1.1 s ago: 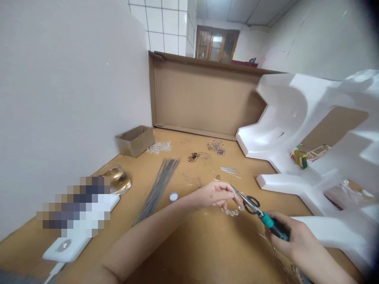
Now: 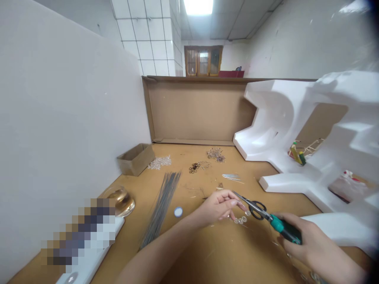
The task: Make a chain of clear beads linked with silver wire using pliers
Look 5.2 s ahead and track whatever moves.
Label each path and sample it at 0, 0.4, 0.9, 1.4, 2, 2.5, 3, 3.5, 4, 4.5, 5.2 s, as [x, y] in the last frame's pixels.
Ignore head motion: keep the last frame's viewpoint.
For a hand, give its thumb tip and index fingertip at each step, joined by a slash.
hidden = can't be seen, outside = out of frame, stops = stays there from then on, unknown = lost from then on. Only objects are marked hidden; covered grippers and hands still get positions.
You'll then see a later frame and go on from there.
green-handled needle-nose pliers: [276, 223] [281, 219] [288, 213] [264, 213] [274, 212] [277, 215] [275, 233] [268, 230] [270, 232] [271, 234] [275, 243]
clear bead and silver wire chain: [240, 219] [242, 222] [242, 228] [240, 233] [244, 240] [238, 232] [235, 223] [236, 230] [235, 232] [234, 235] [238, 236]
left hand: [238, 201]/[239, 206] [239, 201]/[242, 208] [244, 207]/[242, 214] [248, 216]/[247, 222] [255, 229]/[258, 228] [246, 215]/[246, 222] [239, 204]/[243, 212] [241, 208]/[245, 217] [241, 211]/[244, 219] [240, 214]/[242, 222] [241, 211]/[246, 219]

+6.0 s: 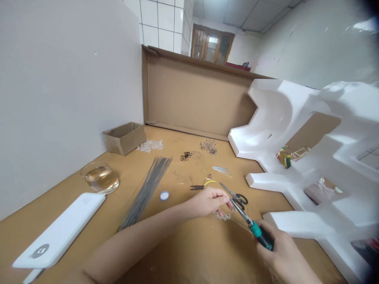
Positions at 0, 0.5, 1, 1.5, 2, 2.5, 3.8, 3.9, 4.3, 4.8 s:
green-handled needle-nose pliers: [255, 229] [258, 228] [258, 230] [255, 230] [256, 231] [257, 234] [266, 229] [265, 231] [269, 232] [264, 228]
left hand: [230, 199]/[232, 208] [231, 205]/[232, 208] [228, 209]/[227, 219] [223, 209]/[225, 221] [225, 211]/[226, 222] [226, 212]/[226, 224] [232, 199]/[230, 203] [231, 199]/[229, 203] [231, 198]/[229, 202] [232, 201]/[230, 205]
right hand: [261, 241]/[255, 240] [264, 240]/[258, 237] [266, 245]/[254, 230] [264, 242]/[256, 225] [262, 238]/[260, 222] [265, 240]/[261, 228] [270, 239]/[266, 219] [270, 240]/[267, 221] [276, 242]/[272, 221] [269, 237]/[264, 217]

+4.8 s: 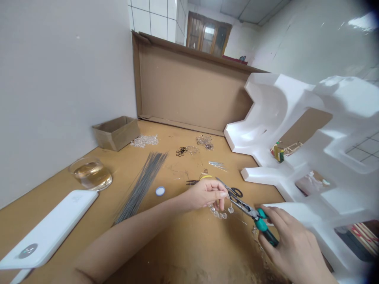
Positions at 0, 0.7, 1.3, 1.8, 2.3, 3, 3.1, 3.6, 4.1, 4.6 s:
green-handled needle-nose pliers: [259, 219] [260, 221] [261, 223] [262, 227] [258, 226] [257, 222] [256, 218] [232, 212] [223, 209] [224, 209]
clear bead and silver wire chain: [221, 213] [222, 212] [224, 213] [226, 214] [225, 214] [225, 213] [224, 211] [219, 201] [216, 200] [219, 195]
left hand: [230, 195]/[227, 198] [231, 195]/[228, 199] [233, 195]/[228, 199] [233, 194]/[230, 199] [231, 193]/[228, 198] [231, 193]/[227, 198] [230, 192]/[226, 197] [221, 181]/[220, 187] [219, 180]/[219, 185] [217, 179]/[218, 183]
right hand: [264, 228]/[260, 209] [265, 228]/[264, 211] [267, 229]/[265, 215] [267, 235]/[260, 223] [265, 241]/[258, 242] [263, 233]/[261, 236] [264, 230]/[259, 229] [236, 217]/[234, 207] [224, 210]/[223, 201] [229, 181]/[227, 185]

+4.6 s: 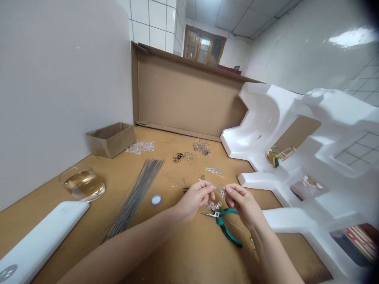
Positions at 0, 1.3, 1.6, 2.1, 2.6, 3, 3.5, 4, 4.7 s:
clear bead and silver wire chain: [217, 202] [215, 196] [214, 200] [212, 206] [211, 208] [209, 212] [202, 212] [193, 217] [195, 211]
left hand: [214, 185]/[215, 190] [213, 182]/[214, 185] [215, 185]/[214, 188] [214, 192]/[212, 194] [211, 191]/[214, 196] [210, 194]/[210, 199] [206, 201]/[204, 203] [195, 204]/[196, 204] [194, 198]/[194, 203]
right hand: [227, 187]/[225, 192] [224, 185]/[220, 186] [220, 192]/[218, 194] [217, 196]/[214, 199] [215, 196]/[213, 197] [213, 197]/[212, 199] [208, 201]/[206, 200] [198, 210]/[198, 206] [199, 207]/[198, 201]

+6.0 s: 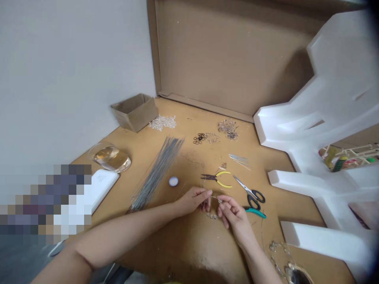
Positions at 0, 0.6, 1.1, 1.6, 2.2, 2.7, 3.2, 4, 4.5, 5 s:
clear bead and silver wire chain: [214, 211] [210, 216] [209, 216] [208, 219] [208, 221] [208, 220] [209, 220] [211, 218] stops
short silver wire pin: hidden hidden hidden hidden hidden hidden [243, 160] [237, 186] [231, 179] [226, 179]
left hand: [211, 191]/[209, 208] [214, 199]/[210, 207] [213, 200]/[211, 208] [213, 202]/[211, 210] [214, 205]/[212, 213] [213, 203]/[211, 211] [214, 205]/[211, 212] [232, 189]/[237, 191] [225, 184]/[227, 184] [218, 180]/[217, 182]
right hand: [221, 203]/[218, 199] [217, 207]/[213, 201] [226, 193]/[222, 190] [205, 170]/[208, 165] [248, 170]/[249, 167] unknown

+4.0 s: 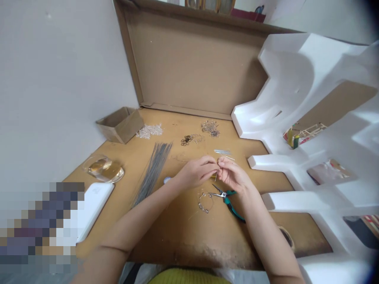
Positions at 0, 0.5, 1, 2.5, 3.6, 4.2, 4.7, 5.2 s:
green-handled needle-nose pliers: [228, 199] [228, 199] [228, 199] [228, 199] [228, 199] [228, 199] [228, 198] [240, 189]
short silver wire pin: [217, 168] [215, 166] [212, 168] [212, 166] [213, 170] [213, 169] [210, 166] [210, 165]
left hand: [214, 171]/[218, 172] [210, 170]/[212, 170] [205, 170]/[205, 172] [212, 164]/[211, 162] [214, 169]/[211, 171] [212, 170]/[210, 171] [211, 166]/[207, 167] [209, 164]/[204, 164]
right hand: [219, 163]/[218, 164] [216, 171]/[214, 171] [218, 172]/[215, 176] [215, 168]/[215, 168] [215, 173]/[214, 172] [217, 172]/[215, 162] [233, 215]/[227, 190] [243, 195]/[234, 197]

